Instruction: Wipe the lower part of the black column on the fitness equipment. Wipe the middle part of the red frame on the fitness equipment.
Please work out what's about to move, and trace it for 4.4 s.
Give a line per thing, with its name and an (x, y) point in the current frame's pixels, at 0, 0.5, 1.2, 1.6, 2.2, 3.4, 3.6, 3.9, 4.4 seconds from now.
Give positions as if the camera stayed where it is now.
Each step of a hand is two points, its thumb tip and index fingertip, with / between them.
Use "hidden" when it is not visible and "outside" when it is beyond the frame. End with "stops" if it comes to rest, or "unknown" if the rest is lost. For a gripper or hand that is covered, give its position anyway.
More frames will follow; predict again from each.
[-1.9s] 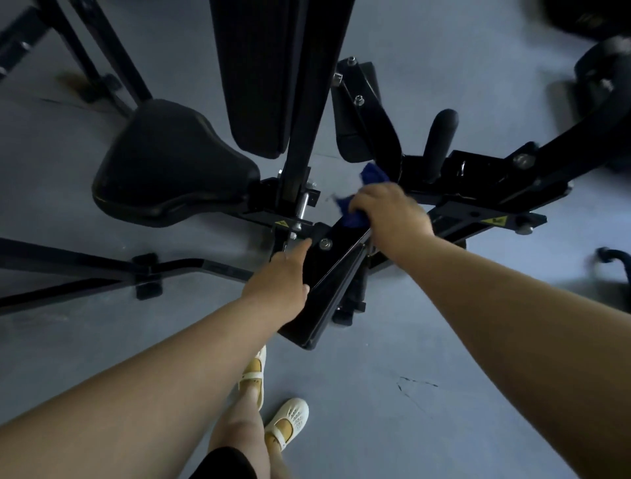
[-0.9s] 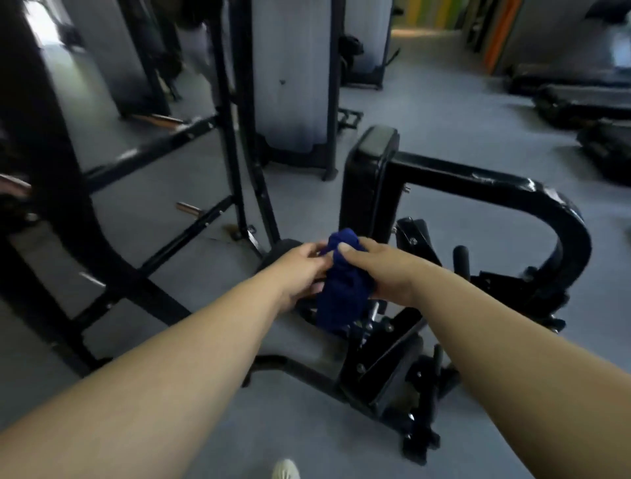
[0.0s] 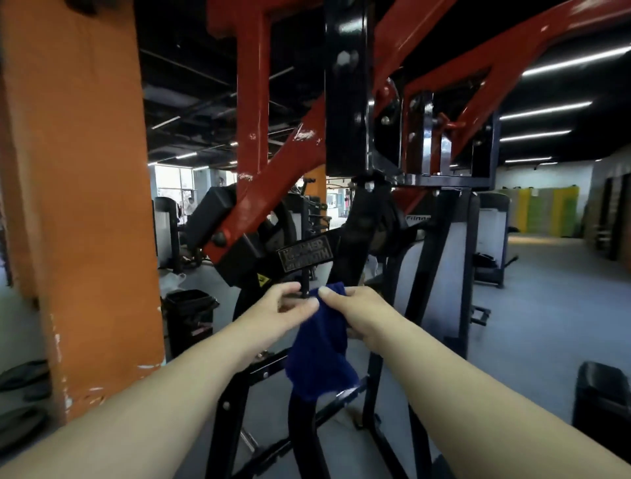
blue cleaning cloth: (320, 346) (336, 305) (350, 234) (317, 230) (303, 236) (240, 244) (231, 243) (228, 245) (253, 176)
left hand: (319, 301)/(305, 285) (340, 281)/(342, 286) (304, 249)/(306, 235) (285, 251)/(294, 241) (248, 264)/(255, 243) (206, 277)/(216, 256) (202, 275)/(214, 256) (200, 259)/(210, 246) (229, 203)/(237, 183)
right hand: (318, 289)/(316, 301) (355, 258)/(370, 256) (374, 266)/(350, 243) (318, 234)/(318, 223) (309, 236)/(310, 229) (242, 269)/(235, 255) (236, 261)/(234, 255) (231, 260)/(229, 257) (258, 199)/(251, 192)

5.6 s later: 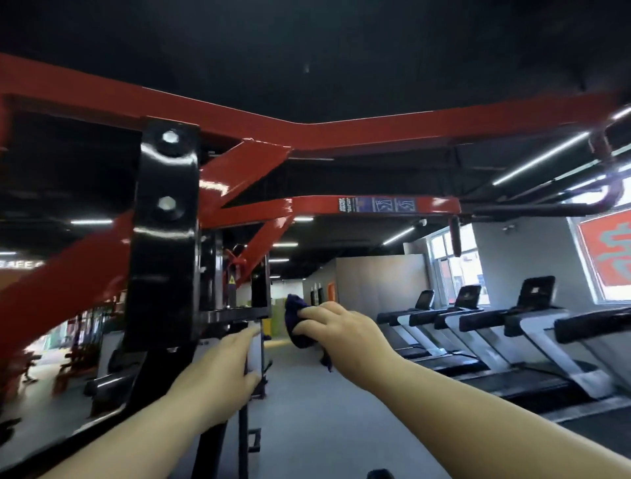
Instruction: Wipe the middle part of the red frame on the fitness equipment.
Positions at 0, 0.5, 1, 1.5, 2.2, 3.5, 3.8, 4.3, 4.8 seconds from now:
blue cleaning cloth: (299, 321) (443, 280) (532, 344) (579, 351) (551, 311) (476, 232) (462, 196) (443, 202) (443, 198)
left hand: (264, 365)/(266, 313) (408, 297)/(407, 264) (494, 377)/(493, 350) (565, 372)/(554, 350) (532, 313)/(526, 296) (468, 248)/(457, 239) stops
right hand: (330, 361)/(296, 332) (455, 307)/(436, 277) (544, 342)/(519, 329) (592, 349)/(567, 339) (554, 309)/(543, 301) (478, 230)/(476, 226) (461, 205)/(459, 197) (441, 214)/(437, 204) (444, 207)/(440, 197)

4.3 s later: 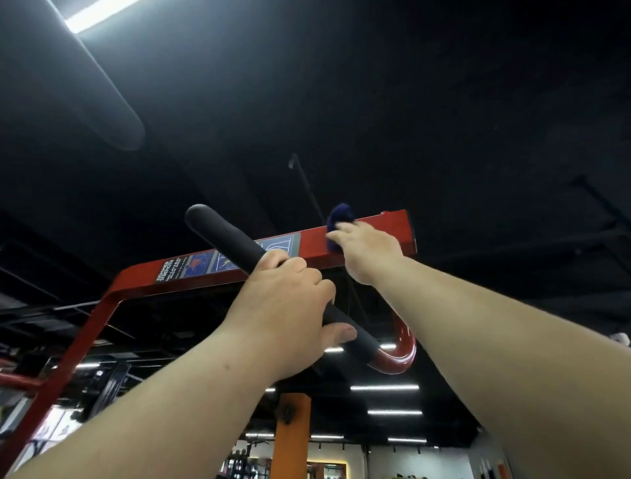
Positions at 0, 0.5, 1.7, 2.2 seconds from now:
blue cleaning cloth: (339, 221) (342, 214) (309, 380) (304, 244)
left hand: (367, 319)/(337, 298) (365, 320)/(333, 298) (314, 358)/(316, 368) (312, 253)/(279, 224)
right hand: (346, 251)/(329, 230) (353, 234)/(338, 216) (370, 365)/(352, 325) (332, 336)/(336, 341)

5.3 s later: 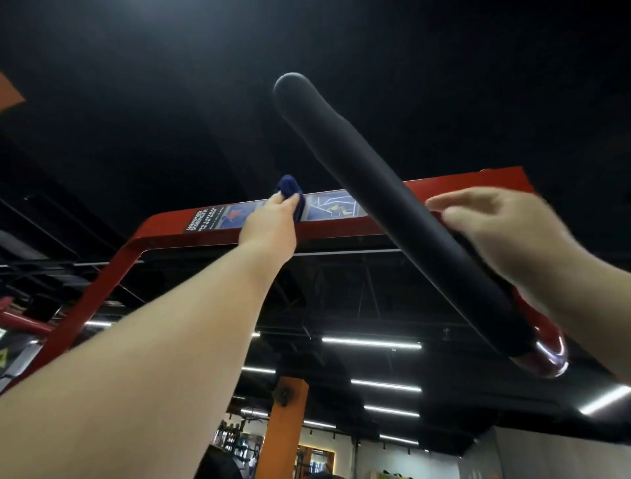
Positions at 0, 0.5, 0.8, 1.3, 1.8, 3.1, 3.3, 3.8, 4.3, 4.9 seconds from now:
blue cleaning cloth: (290, 194) (288, 199) (277, 195) (290, 197) (239, 201) outside hidden hidden hidden hidden
left hand: (275, 226)/(293, 184) (268, 237)/(292, 190) (260, 231)/(283, 190) (259, 228)/(292, 189) (227, 233)/(243, 195) outside outside unknown
right hand: (467, 215)/(447, 196) (321, 250)/(329, 187) (325, 260)/(326, 199) (326, 260)/(325, 200) (329, 260)/(326, 200) outside unknown

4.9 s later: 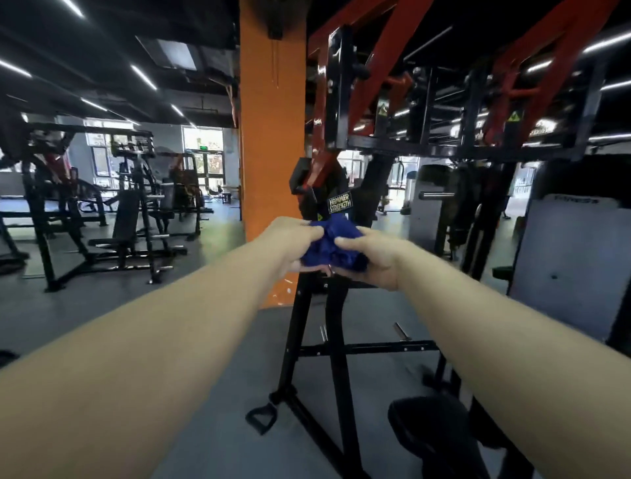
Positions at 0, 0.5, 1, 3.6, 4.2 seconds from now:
blue cleaning cloth: (333, 245) (311, 242) (290, 206) hidden (343, 174)
left hand: (321, 238)/(324, 233) (294, 240)/(297, 236) (279, 195)/(283, 197) (313, 193)/(320, 193) (311, 194)/(316, 192)
right hand: (334, 245)/(329, 232) (318, 241)/(321, 226) (284, 206)/(293, 198) (334, 190)/(333, 183) (342, 181)/(343, 171)

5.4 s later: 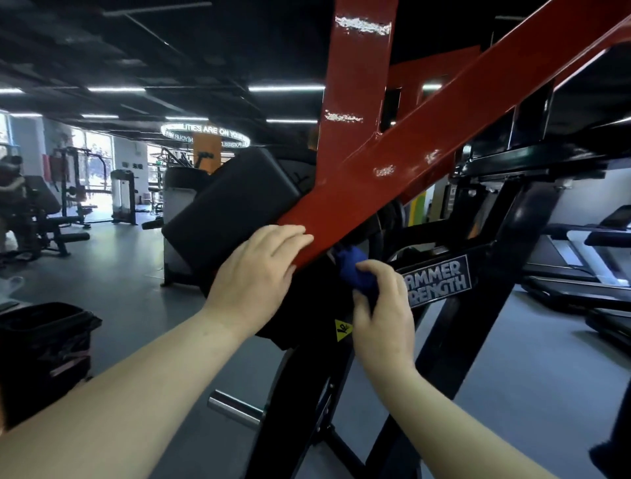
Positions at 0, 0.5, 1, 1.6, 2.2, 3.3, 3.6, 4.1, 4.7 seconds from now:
blue cleaning cloth: (355, 270) (341, 240) (296, 256) (328, 237) (292, 274) (276, 290) (277, 315) (301, 273) (252, 304)
left hand: (287, 263)/(305, 235) (268, 250)/(284, 232) (249, 240)/(270, 220) (255, 249)/(283, 237) (227, 298)/(233, 256) (200, 320)/(231, 282) (220, 318)/(231, 280) (207, 314)/(226, 279) (204, 320)/(223, 285)
right hand: (357, 291)/(356, 263) (355, 277)/(337, 241) (300, 286)/(285, 276) (326, 251)/(329, 215) (293, 326)/(279, 291) (269, 283)/(276, 280) (279, 305)/(271, 312) (288, 259)/(303, 273) (252, 304)/(256, 295)

